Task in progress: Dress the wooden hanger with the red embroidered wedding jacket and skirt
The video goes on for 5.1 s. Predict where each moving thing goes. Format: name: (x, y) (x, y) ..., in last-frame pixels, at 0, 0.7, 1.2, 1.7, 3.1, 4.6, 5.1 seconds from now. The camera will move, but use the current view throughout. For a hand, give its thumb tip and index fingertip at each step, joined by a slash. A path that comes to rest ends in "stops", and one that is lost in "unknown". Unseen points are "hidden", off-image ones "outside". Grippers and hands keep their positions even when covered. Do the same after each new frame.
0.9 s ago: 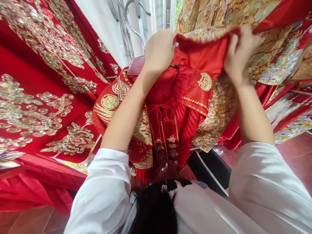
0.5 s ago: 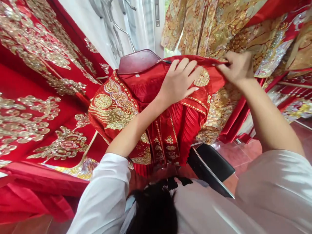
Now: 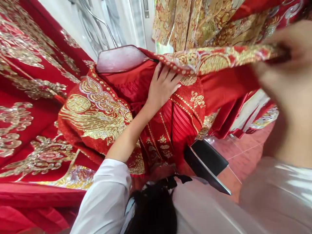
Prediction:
red jacket with gold embroidery: (132, 114) (136, 113) (132, 112) (132, 111) (128, 110) (152, 114) (140, 115)
left hand: (180, 85)/(178, 74) (135, 93)/(135, 82) (97, 73)/(85, 69) (186, 126)/(182, 114) (167, 117)/(170, 114) (142, 59)/(132, 48) (89, 67)/(78, 84)

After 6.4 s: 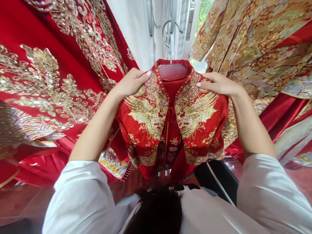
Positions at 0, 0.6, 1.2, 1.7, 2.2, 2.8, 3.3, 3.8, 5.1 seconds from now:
red jacket with gold embroidery: (172, 116) (172, 116) (171, 109) (171, 107) (169, 105) (167, 113) (165, 114) (165, 115) (165, 117)
left hand: (150, 72)/(142, 84) (138, 91)/(130, 90) (152, 146)/(154, 142) (167, 138)/(167, 134) (150, 161)/(151, 162) (165, 160)/(164, 158) (170, 160)/(168, 155) (171, 160)/(169, 155) (170, 161)/(167, 158)
right hand: (192, 87)/(192, 87) (210, 93)/(219, 80) (189, 141)/(182, 138) (172, 131)/(170, 128) (184, 162)/(185, 159) (176, 162)/(177, 159) (175, 162)/(178, 162) (174, 161)/(177, 161) (172, 162)/(173, 167)

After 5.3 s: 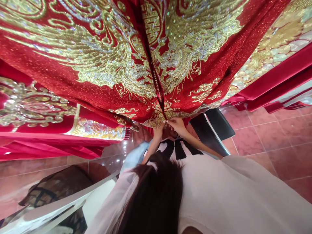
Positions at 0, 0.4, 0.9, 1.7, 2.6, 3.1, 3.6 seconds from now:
red jacket with gold embroidery: (154, 65) (154, 66) (155, 68) (154, 57) (152, 49) (150, 56) (142, 56)
right hand: (166, 121)/(168, 124) (166, 122)/(169, 126) (167, 123)/(168, 127) (164, 110)/(163, 113) (138, 18)/(131, 30) outside unknown

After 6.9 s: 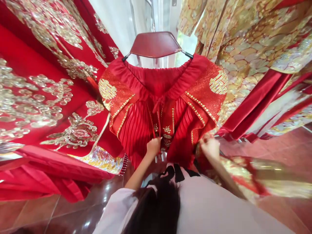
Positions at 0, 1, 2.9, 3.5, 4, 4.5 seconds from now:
red jacket with gold embroidery: (244, 174) hidden (209, 150) stops
red pleated skirt: (163, 107) (176, 108) (177, 105) (173, 107) (177, 106) (173, 106)
left hand: (161, 140)/(159, 143) (160, 107)/(162, 104) (169, 100)/(169, 102) (108, 180)/(124, 138) unknown

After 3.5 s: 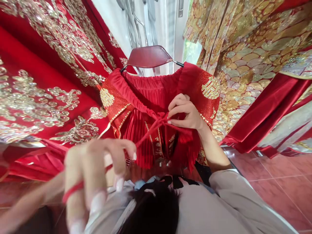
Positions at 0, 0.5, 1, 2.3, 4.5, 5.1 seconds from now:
red pleated skirt: (161, 114) (161, 114) (160, 113) (163, 112) (162, 126) (159, 144)
right hand: (164, 122)/(166, 121) (169, 117)/(167, 117) (167, 119)/(170, 122) (169, 156)/(162, 152) (226, 70)/(228, 71) (201, 106)/(195, 104)

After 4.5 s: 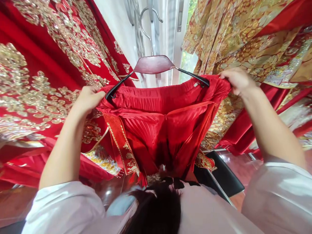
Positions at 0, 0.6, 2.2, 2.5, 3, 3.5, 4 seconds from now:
red pleated skirt: (163, 127) (160, 144) hidden (150, 128) (159, 130) (168, 126) (171, 116)
left hand: (108, 95)/(107, 99) (124, 128)/(121, 129) unknown
right hand: (220, 78)/(222, 79) (199, 110)/(193, 107) unknown

